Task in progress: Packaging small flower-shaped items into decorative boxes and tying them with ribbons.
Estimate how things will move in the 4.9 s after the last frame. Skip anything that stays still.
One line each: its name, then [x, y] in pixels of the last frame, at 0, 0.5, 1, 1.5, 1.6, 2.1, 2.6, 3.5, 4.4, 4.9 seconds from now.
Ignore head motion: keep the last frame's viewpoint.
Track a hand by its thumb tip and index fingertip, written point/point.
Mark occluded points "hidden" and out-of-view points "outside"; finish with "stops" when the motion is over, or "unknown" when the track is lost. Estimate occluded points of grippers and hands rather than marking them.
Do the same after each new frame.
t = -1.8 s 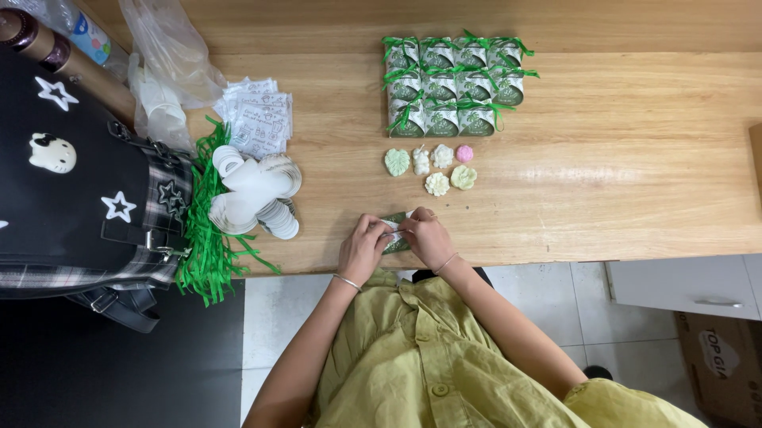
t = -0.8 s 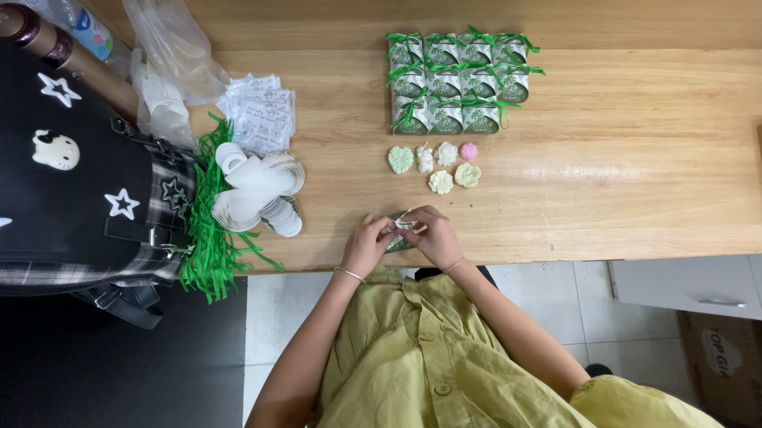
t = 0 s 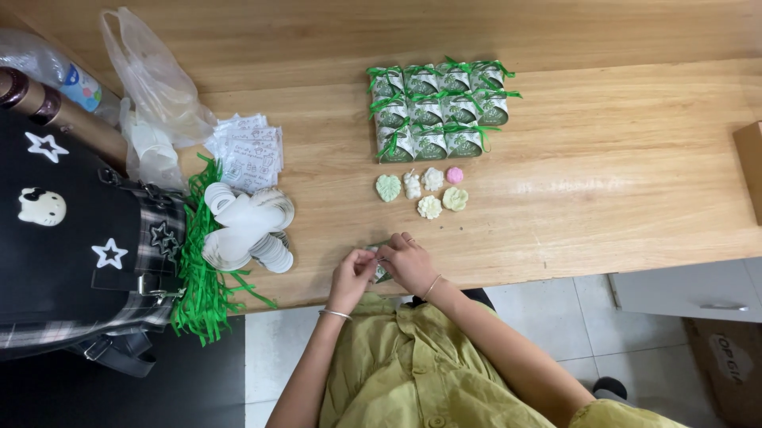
green leaf-patterned gift box: [379, 264] [382, 262] [384, 245] [382, 244] [381, 245] [388, 246] [370, 247] [377, 238] [385, 244] [376, 242]
green ribbon: hidden hidden hidden hidden hidden hidden [260, 226] [452, 248] [390, 248] [383, 243]
left hand: [377, 265]/[375, 257] [386, 269]/[380, 256] [367, 257]/[363, 244] [216, 257]/[212, 249] [180, 254]/[177, 248] [214, 220]/[211, 219] [287, 241]/[285, 244] [429, 297]/[422, 290] [378, 245]/[383, 235] [357, 233]/[354, 235]
right hand: [383, 265]/[381, 257] [395, 266]/[390, 257] [394, 245]/[392, 242] [392, 247]/[390, 238] [395, 246]/[395, 234] [407, 251]/[401, 246] [383, 244]/[375, 231] [456, 218]/[450, 208] [391, 244]/[389, 242] [396, 251]/[400, 244]

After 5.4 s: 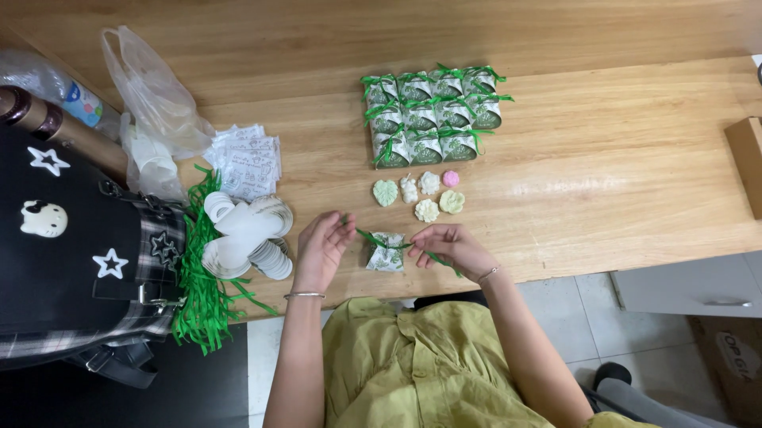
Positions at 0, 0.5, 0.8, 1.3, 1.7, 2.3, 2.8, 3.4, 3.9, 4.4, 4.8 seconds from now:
green ribbon: [387, 245] [400, 229] [395, 221] [380, 227] [389, 211] [381, 230] [380, 231] [373, 227] [372, 238] [376, 234] [383, 238]
left hand: [332, 218]/[339, 215] [380, 215]/[382, 198] [376, 203]/[374, 193] [391, 197]/[388, 186] [384, 222]/[380, 217] [382, 235]/[375, 230] [377, 225]/[371, 222] [329, 229]/[320, 224] [297, 238]/[287, 241] [308, 242]/[298, 233] [377, 243]/[378, 232]
right hand: [422, 244]/[413, 243] [423, 224]/[413, 216] [408, 205]/[400, 209] [382, 218]/[380, 224] [392, 215]/[387, 229] [390, 234]/[379, 224] [393, 235]/[385, 233] [433, 214]/[429, 213] [456, 221]/[455, 222] [453, 221]/[461, 221] [383, 245]/[382, 231]

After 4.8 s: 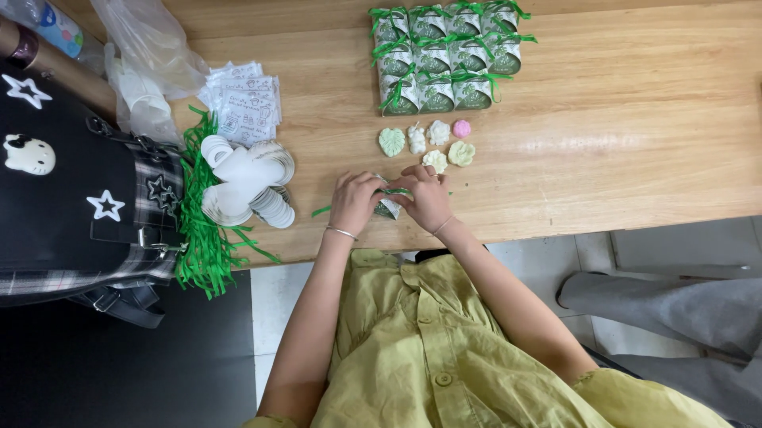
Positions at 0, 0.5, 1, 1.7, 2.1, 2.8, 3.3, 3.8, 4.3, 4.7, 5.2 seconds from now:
left hand: [384, 197]/[385, 184] [362, 202]/[360, 201] [349, 194]/[357, 199] [379, 187]/[376, 181] [382, 187]/[369, 178] [382, 196]/[379, 185] [383, 193]/[375, 192] [382, 192]/[378, 187] [374, 187]/[377, 191] [378, 194]/[379, 196] [355, 194]/[354, 197]
right hand: [390, 198]/[390, 184] [396, 199]/[397, 199] [406, 185]/[407, 194] [396, 181]/[390, 174] [391, 184]/[387, 177] [388, 192]/[385, 188] [385, 187]/[386, 186] [391, 180]/[397, 172] [403, 179]/[405, 178] [389, 190]/[392, 191] [409, 183]/[413, 186]

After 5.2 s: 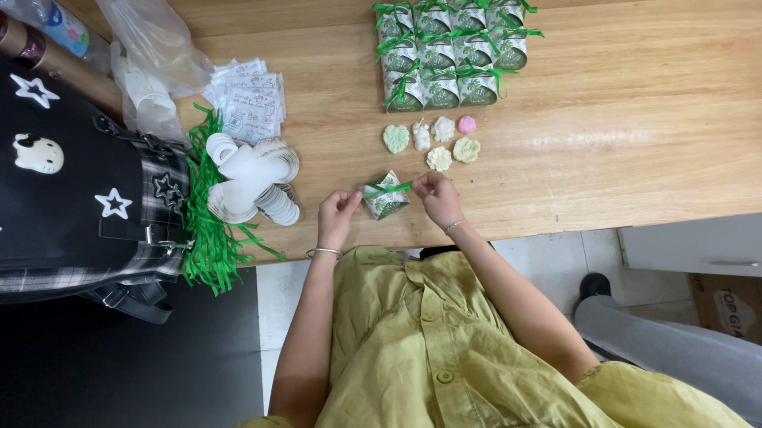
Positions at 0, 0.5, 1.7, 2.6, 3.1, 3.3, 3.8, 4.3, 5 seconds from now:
green leaf-patterned gift box: [385, 196] [383, 195] [530, 88] [521, 83] stops
green ribbon: [386, 189] [386, 187] [538, 79] [527, 68] stops
unfolded petal-flap paper box: [250, 175] [250, 175] [250, 175] [250, 175] [247, 161] [252, 161] [245, 164] [391, 174] [403, 197]
left hand: [359, 194]/[358, 197] [359, 195]/[352, 197] [362, 229]/[360, 228] [321, 192]/[315, 185] [277, 186]/[269, 179] [266, 182]/[263, 177] [229, 154]/[228, 141] [402, 216]/[403, 212] [415, 237]/[401, 215]
right hand: [413, 183]/[417, 185] [411, 183]/[417, 184] [544, 81]/[538, 76] [445, 146]/[436, 130] unknown

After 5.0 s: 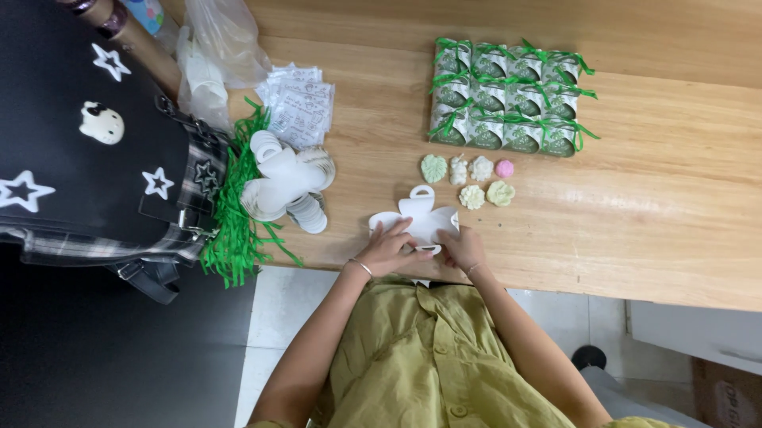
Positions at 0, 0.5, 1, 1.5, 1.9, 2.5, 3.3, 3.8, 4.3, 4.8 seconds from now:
unfolded petal-flap paper box: [419, 224] [409, 239] [404, 245] [397, 235] [426, 244] stops
small printed translucent bag: [301, 111] [301, 111] [309, 118] [304, 97] [427, 216] [441, 233] [439, 228] [441, 209] [440, 245] [408, 241]
left hand: [425, 266]/[414, 241] [334, 130]/[313, 111] [327, 145]/[317, 132] [304, 84]/[301, 96] [431, 193]/[436, 195] [437, 240]/[444, 205] [436, 200]/[427, 201] [438, 212]/[433, 212] [453, 294]/[441, 206] [416, 262]/[400, 212]
right hand: [439, 232]/[446, 240] [454, 246]/[457, 234] [429, 248]/[427, 241] [422, 232]/[418, 224] [422, 223]/[434, 183] [481, 191]/[472, 197] [443, 215]/[455, 205] [451, 220]/[450, 213] [426, 248]/[426, 235] [447, 185]/[461, 157]

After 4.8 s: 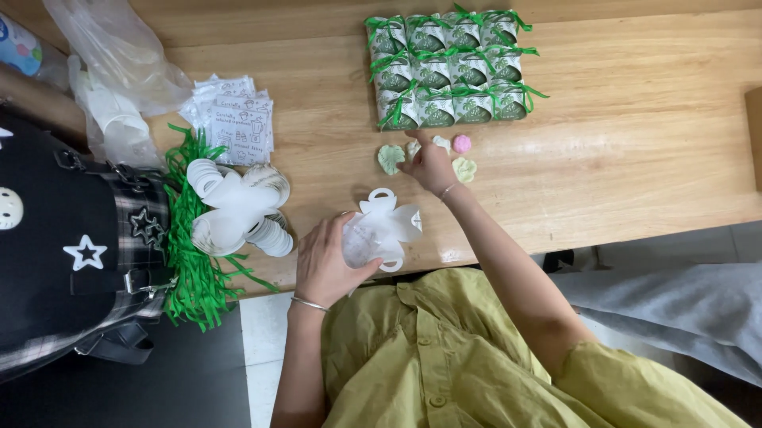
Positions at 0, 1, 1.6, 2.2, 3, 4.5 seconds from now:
small printed translucent bag: [364, 241] [359, 245] [359, 251] [360, 249] [360, 249] [364, 219]
pale green heart-shaped floral piece: [391, 158] [400, 153] [417, 154] [422, 141] [398, 155] [369, 208]
left hand: [378, 260]/[352, 212] [374, 263]/[350, 216] [371, 269]/[349, 223] [371, 270]/[349, 224] [371, 269]/[350, 222] [388, 249]/[340, 178]
right hand: [400, 168]/[409, 136] [409, 171]/[408, 125] [454, 150]/[425, 126] [457, 136]/[399, 142] [426, 147]/[401, 138] [385, 193]/[377, 188]

